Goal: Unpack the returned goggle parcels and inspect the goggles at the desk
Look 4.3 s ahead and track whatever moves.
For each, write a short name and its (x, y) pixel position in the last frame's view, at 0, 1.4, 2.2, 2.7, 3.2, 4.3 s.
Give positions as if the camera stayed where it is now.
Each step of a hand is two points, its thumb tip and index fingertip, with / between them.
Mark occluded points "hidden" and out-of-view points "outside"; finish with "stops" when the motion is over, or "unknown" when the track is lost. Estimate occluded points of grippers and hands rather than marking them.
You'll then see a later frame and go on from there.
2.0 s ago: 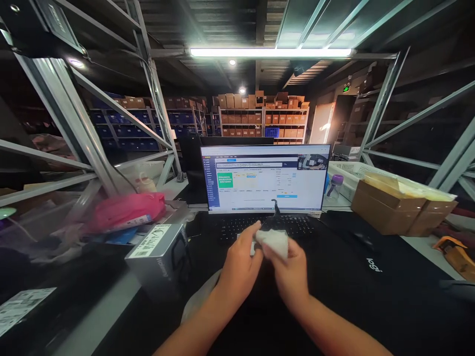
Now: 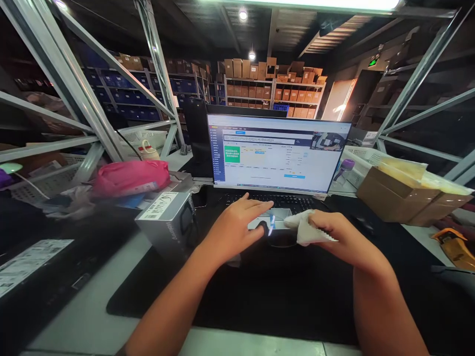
white cleaning wipe: (306, 227) (279, 244) (278, 240) (270, 240) (270, 244) (307, 207)
left hand: (258, 223)/(276, 205) (270, 233)/(276, 229) (277, 232)/(280, 227) (271, 231)/(280, 227) (268, 230)/(281, 227) (255, 221)/(271, 212)
right hand: (302, 236)/(309, 244) (282, 244)/(307, 242) (282, 239)/(304, 242) (282, 242)/(299, 247) (281, 245)/(302, 247) (310, 209)/(311, 190)

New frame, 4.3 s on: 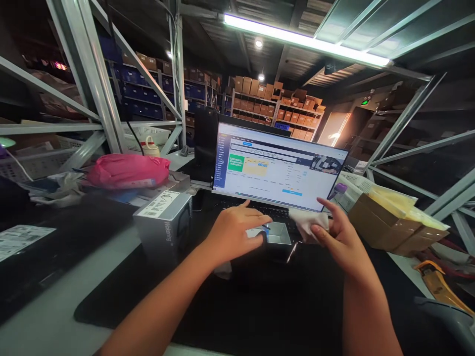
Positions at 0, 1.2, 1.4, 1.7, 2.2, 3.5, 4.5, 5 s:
black wraparound headset: (279, 248) (277, 248) (277, 248) (274, 240) (278, 244) (280, 255) (274, 255) (278, 254)
white cleaning wipe: (308, 223) (310, 227) (296, 220) (280, 248) (283, 265) (278, 275) (283, 275) (295, 275)
left hand: (257, 231)/(274, 224) (257, 236)/(275, 231) (260, 235)/(275, 228) (265, 236)/(275, 230) (267, 239)/(277, 235) (272, 245)/(281, 242) (268, 243)/(280, 240) (266, 241)/(281, 236)
right hand: (311, 225)/(312, 208) (316, 215)/(316, 216) (299, 224)/(298, 228) (291, 239)/(290, 253) (287, 259)/(310, 258) (283, 261)/(299, 264) (283, 266)/(302, 267) (294, 262)/(319, 262)

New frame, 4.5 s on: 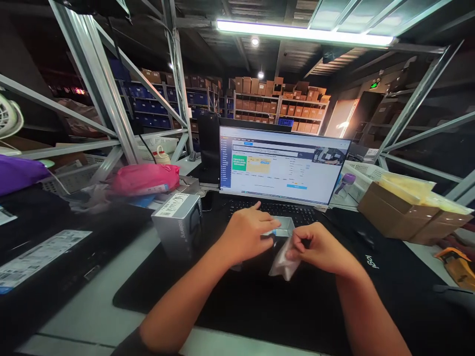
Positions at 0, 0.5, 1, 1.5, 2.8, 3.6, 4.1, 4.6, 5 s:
black wraparound headset: (276, 243) (280, 243) (277, 242) (274, 238) (274, 204) (281, 201) (292, 202) (292, 195) (298, 203)
white cleaning wipe: (285, 261) (295, 260) (289, 258) (283, 254) (279, 226) (281, 216) (302, 223) (297, 217) (311, 230)
left hand: (270, 233)/(281, 230) (268, 232)/(282, 226) (263, 230)/(281, 224) (265, 228)/(280, 222) (280, 237)/(275, 212) (289, 230)/(294, 231) (295, 245)/(287, 256) (290, 234)/(290, 246) (291, 247)/(285, 259)
right hand: (285, 253)/(303, 253) (294, 248)/(319, 247) (299, 257)/(320, 253) (292, 252)/(312, 251) (276, 229)/(299, 239) (291, 215)/(305, 234) (316, 212)/(335, 227) (299, 219)/(321, 236) (323, 214)/(341, 228)

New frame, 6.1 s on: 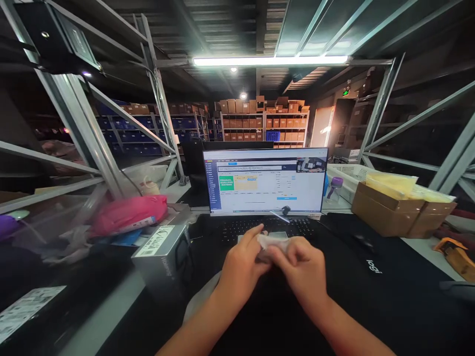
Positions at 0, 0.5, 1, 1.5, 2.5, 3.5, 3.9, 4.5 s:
black wraparound headset: (275, 223) (290, 223) (288, 219) (283, 217) (278, 220) (274, 218) (281, 256) (266, 257)
white cleaning wipe: (272, 245) (294, 241) (292, 237) (278, 236) (275, 239) (284, 238) (325, 220) (284, 250)
left hand: (263, 253)/(269, 241) (272, 260)/(279, 263) (273, 256)/(283, 251) (272, 256)/(274, 257) (271, 250)/(270, 254) (259, 246)/(266, 243) (256, 262)/(265, 265) (252, 261)/(258, 271)
right hand: (270, 247)/(294, 271) (297, 227)/(321, 238) (298, 228)/(315, 245) (285, 236)/(305, 259) (277, 244)/(298, 272) (298, 229)/(322, 236) (339, 214)/(362, 232) (294, 242)/(320, 246)

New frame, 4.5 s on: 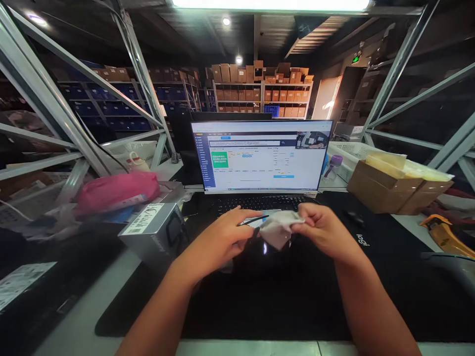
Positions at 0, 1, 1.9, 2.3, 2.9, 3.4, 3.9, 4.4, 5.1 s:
black wraparound headset: (260, 235) (265, 235) (266, 235) (270, 235) (270, 239) (270, 234) (266, 224) (252, 192) (244, 195)
white cleaning wipe: (278, 228) (277, 256) (275, 263) (271, 259) (291, 256) (281, 259) (313, 201) (259, 208) (269, 213)
left hand: (245, 239)/(251, 248) (247, 238)/(257, 242) (255, 242)/(254, 249) (257, 239)/(258, 246) (260, 241)/(255, 247) (257, 239)/(256, 249) (249, 227)/(248, 229) (245, 216)/(244, 213) (241, 215)/(240, 212)
right hand: (289, 221)/(317, 225) (273, 249)/(299, 244) (288, 262)/(312, 241) (274, 250)/(299, 239) (293, 248)/(318, 233) (285, 251)/(310, 236) (320, 187)/(337, 198) (273, 199)/(271, 207) (279, 202)/(282, 199)

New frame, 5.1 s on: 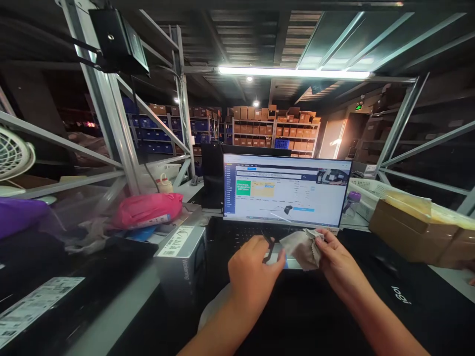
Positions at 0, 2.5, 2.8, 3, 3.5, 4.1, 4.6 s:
black wraparound headset: (278, 225) hidden (286, 230) (290, 227) (295, 231) (293, 225) (310, 231)
white cleaning wipe: (301, 247) (372, 293) (373, 295) (378, 293) (353, 276) (303, 242) (310, 255)
right hand: (314, 237)/(313, 233) (373, 284)/(375, 283) (375, 285)/(376, 282) (379, 282)/(382, 282) unknown

